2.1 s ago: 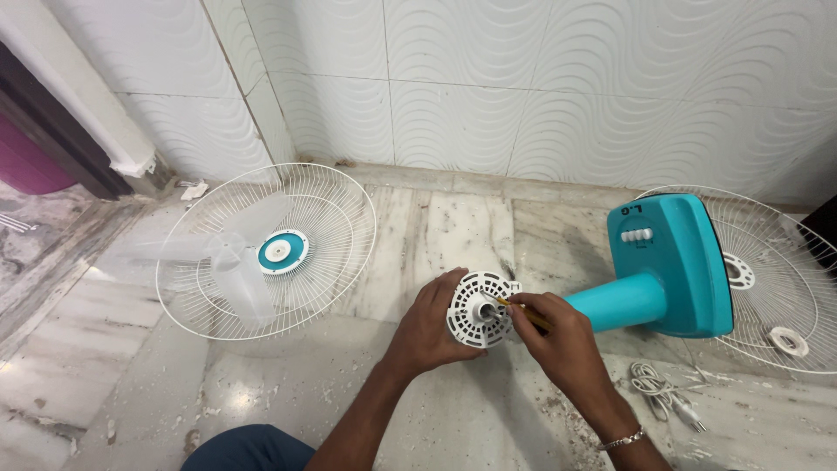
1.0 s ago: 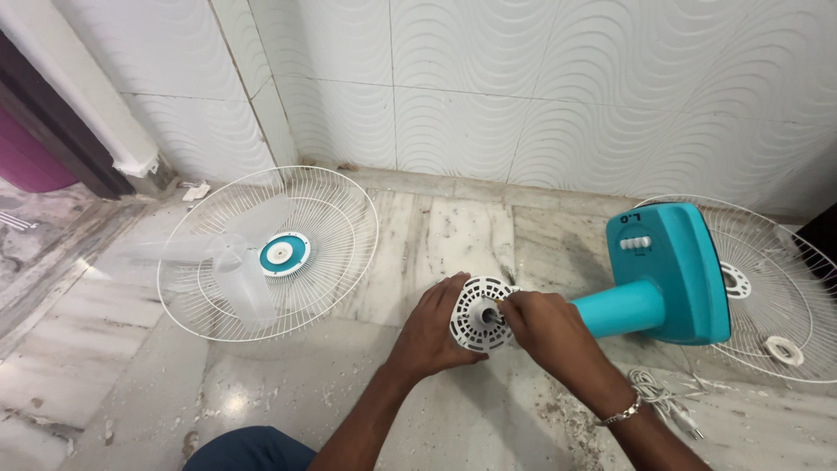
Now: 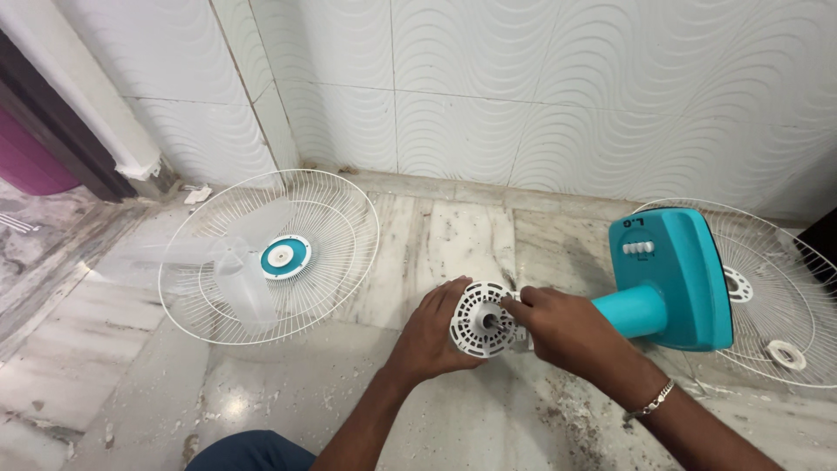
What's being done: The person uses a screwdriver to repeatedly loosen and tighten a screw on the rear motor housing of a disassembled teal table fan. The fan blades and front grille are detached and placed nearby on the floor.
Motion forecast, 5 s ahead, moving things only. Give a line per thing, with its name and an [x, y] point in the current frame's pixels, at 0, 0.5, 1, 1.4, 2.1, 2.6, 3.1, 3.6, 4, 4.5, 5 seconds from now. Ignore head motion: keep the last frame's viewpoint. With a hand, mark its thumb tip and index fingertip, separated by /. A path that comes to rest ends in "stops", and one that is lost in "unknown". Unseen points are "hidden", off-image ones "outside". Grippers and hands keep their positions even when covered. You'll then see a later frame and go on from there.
yellow-handled screwdriver: [505, 302] [519, 311] [504, 309] [515, 309] [536, 309] [529, 321] [525, 322] [525, 321] [521, 322] [520, 321] [507, 306]
right hand: [530, 329]/[507, 304] [508, 315]/[514, 308] [511, 319]/[510, 312] [519, 329]/[517, 317] [527, 311]/[538, 305] [522, 326]/[521, 309] [518, 331]/[518, 311] [517, 330]/[519, 312] [516, 330]/[518, 312] [511, 325]/[516, 313] [504, 307]/[513, 316]

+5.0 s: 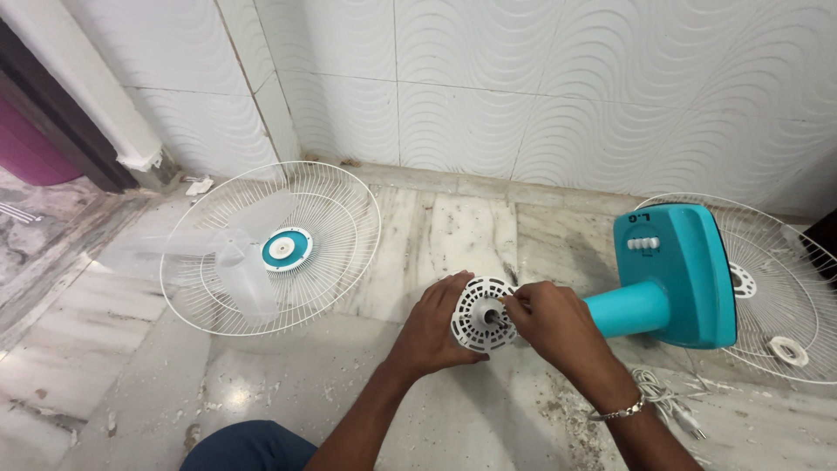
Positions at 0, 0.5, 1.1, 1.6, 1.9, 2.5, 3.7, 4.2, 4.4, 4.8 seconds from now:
yellow-handled screwdriver: [510, 301] [508, 301] [506, 301] [517, 306] [520, 307] hidden [531, 318] [528, 317] stops
right hand: [507, 301]/[516, 311] [524, 315]/[500, 292] [511, 322]/[512, 301] [516, 310]/[528, 313] [518, 310]/[524, 311] [525, 313]/[509, 297] [520, 321]/[521, 307] [516, 320]/[518, 307] [513, 321]/[515, 307] [527, 320]/[499, 300]

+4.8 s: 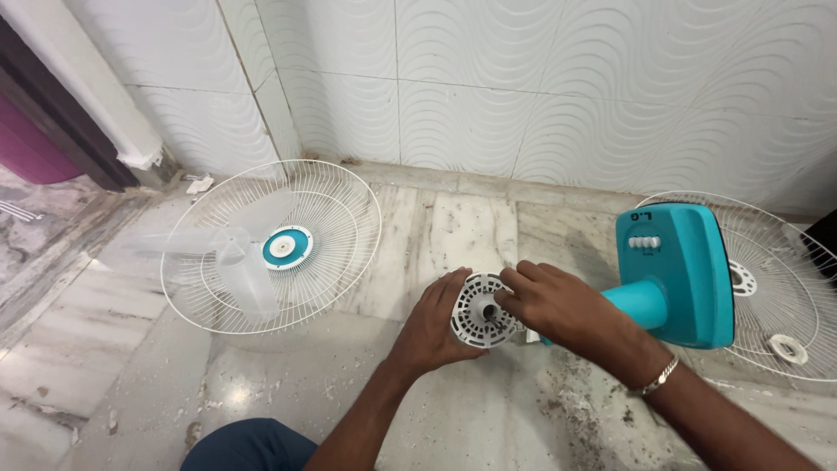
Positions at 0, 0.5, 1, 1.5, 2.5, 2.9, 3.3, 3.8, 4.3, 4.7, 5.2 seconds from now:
yellow-handled screwdriver: [522, 309] [523, 305] [531, 313] [514, 295] [524, 297] [560, 300] [600, 292] [610, 293] [571, 294] [539, 305] [531, 311]
right hand: [526, 315]/[499, 295] [516, 312]/[524, 296] [519, 307]/[525, 313] [532, 308]/[521, 295] [528, 308]/[523, 291] [551, 301]/[556, 295] [595, 282]/[598, 288] [607, 281]/[605, 288] [567, 295]/[566, 286] [533, 311]/[533, 296] [525, 318]/[525, 301]

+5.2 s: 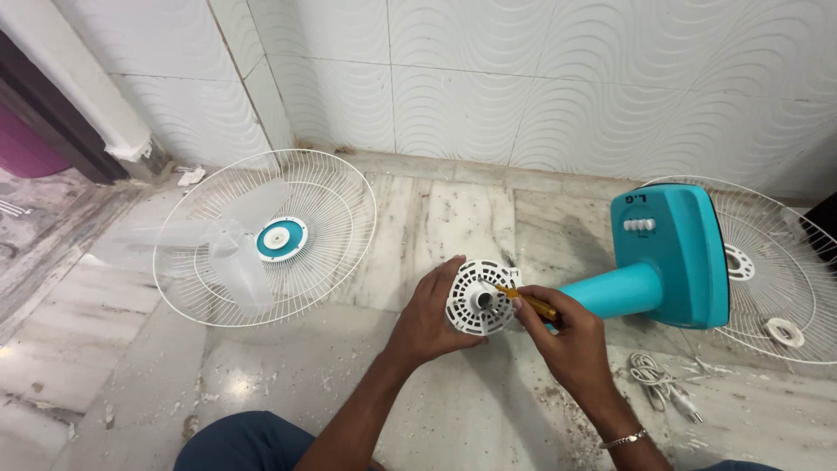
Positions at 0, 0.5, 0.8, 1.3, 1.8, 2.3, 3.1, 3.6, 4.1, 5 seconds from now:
yellow-handled screwdriver: [524, 300] [516, 301] [515, 301] [513, 301] [497, 283] [503, 288] [562, 367] [575, 393] stops
right hand: [519, 306]/[519, 289] [514, 310]/[515, 292] [514, 312]/[515, 294] [511, 312]/[511, 292] [522, 317]/[497, 289] [526, 310]/[503, 297] [564, 380]/[580, 382] [574, 365]/[589, 367] [540, 298]/[544, 293] [481, 293]/[488, 289]

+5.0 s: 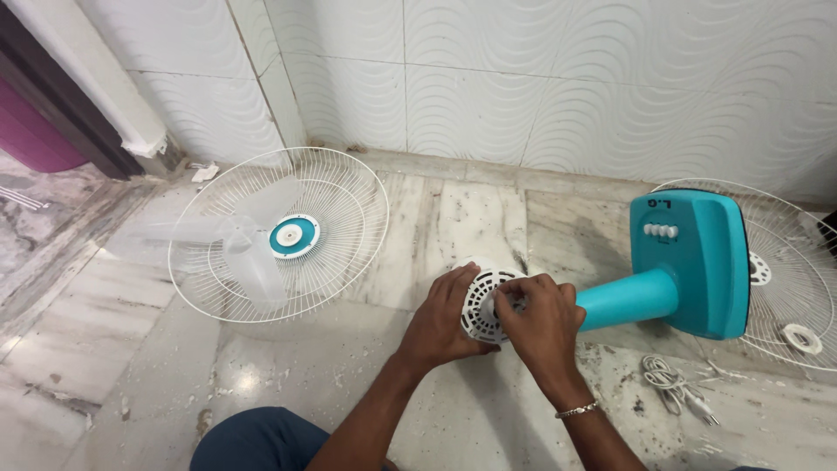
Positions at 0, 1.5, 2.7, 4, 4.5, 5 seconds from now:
teal table fan body with white motor housing: [626, 298] [624, 300] [631, 295] [633, 294] [665, 300] [647, 293]
small metal screw: hidden hidden [530, 292] [712, 338] outside outside
left hand: [496, 353]/[475, 267] [498, 353]/[473, 266] [496, 346]/[468, 261] [499, 348]/[475, 264] [531, 350]/[502, 262] [523, 347]/[491, 264]
right hand: [496, 297]/[504, 293] [492, 291]/[502, 289] [543, 280]/[542, 280] [740, 336]/[728, 326] outside outside

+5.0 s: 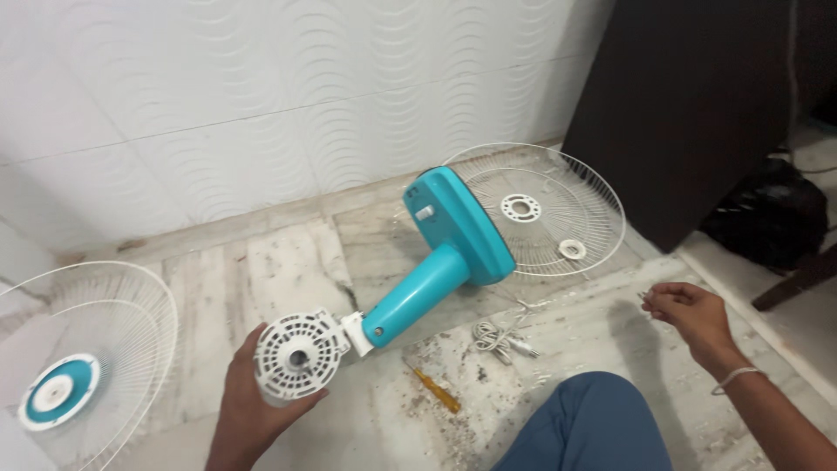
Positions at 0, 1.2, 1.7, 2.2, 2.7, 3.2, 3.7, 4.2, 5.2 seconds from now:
yellow-handled screwdriver: [434, 389] [434, 389] [434, 389] [434, 389] [432, 379] [451, 326] [357, 301] [311, 367] [308, 374]
teal table fan body with white motor housing: [424, 289] [433, 289] [432, 285] [422, 290] [405, 298] [409, 293] [406, 283] [402, 293] [401, 293]
small metal screw: [642, 297] [657, 313] hidden hidden hidden hidden hidden hidden hidden
left hand: [322, 393]/[261, 322] [327, 383]/[270, 306] [321, 382]/[266, 308] [321, 384]/[258, 308] [315, 390]/[247, 311] [320, 379]/[252, 303] [314, 377]/[252, 306] [318, 384]/[259, 312] [318, 385]/[259, 311]
right hand: [653, 297]/[653, 291] [662, 314]/[665, 310] [575, 295]/[576, 288] [431, 372]/[431, 359] [440, 397]/[440, 374] [460, 327]/[453, 320] [351, 309]/[349, 291] [294, 382]/[294, 361] [291, 394]/[287, 370]

